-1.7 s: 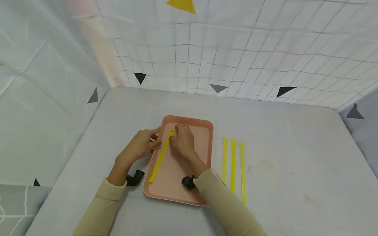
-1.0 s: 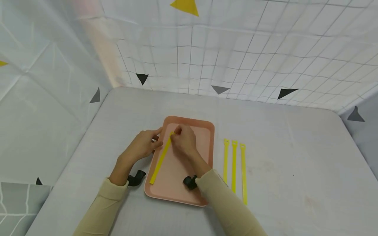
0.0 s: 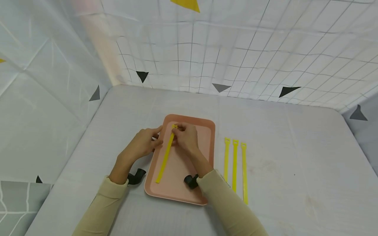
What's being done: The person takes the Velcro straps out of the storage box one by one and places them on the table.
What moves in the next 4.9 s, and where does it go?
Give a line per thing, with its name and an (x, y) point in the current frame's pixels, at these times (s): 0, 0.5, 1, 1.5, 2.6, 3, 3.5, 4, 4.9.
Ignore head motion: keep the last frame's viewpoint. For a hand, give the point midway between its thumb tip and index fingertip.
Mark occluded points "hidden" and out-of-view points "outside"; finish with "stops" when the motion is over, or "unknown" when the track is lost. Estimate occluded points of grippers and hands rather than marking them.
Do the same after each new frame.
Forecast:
yellow Velcro strap: (167, 154) (167, 153) (168, 153) (175, 151) (186, 152) (187, 154) (192, 154) (197, 156) (202, 156)
right hand: (176, 127) (177, 125) (180, 124) (186, 123) (194, 124) (197, 124) (202, 124) (206, 125) (211, 125)

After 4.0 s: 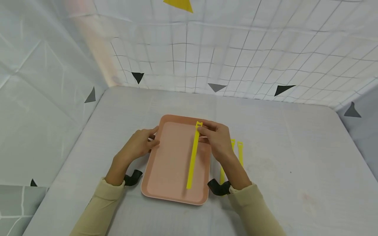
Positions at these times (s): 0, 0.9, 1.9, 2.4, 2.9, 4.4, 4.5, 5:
yellow Velcro strap: (194, 155) (199, 156) (206, 156) (213, 156) (216, 156) (224, 160) (225, 161) (230, 163)
right hand: (202, 124) (207, 125) (215, 125) (222, 125) (225, 126) (232, 129) (233, 129) (238, 132)

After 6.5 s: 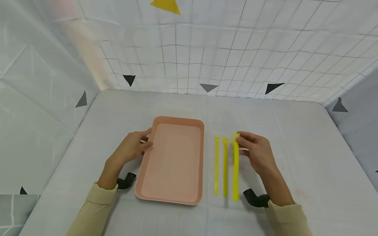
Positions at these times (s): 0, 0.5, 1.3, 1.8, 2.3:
yellow Velcro strap: (236, 167) (242, 171) stops
right hand: (241, 134) (244, 140) (249, 142) stops

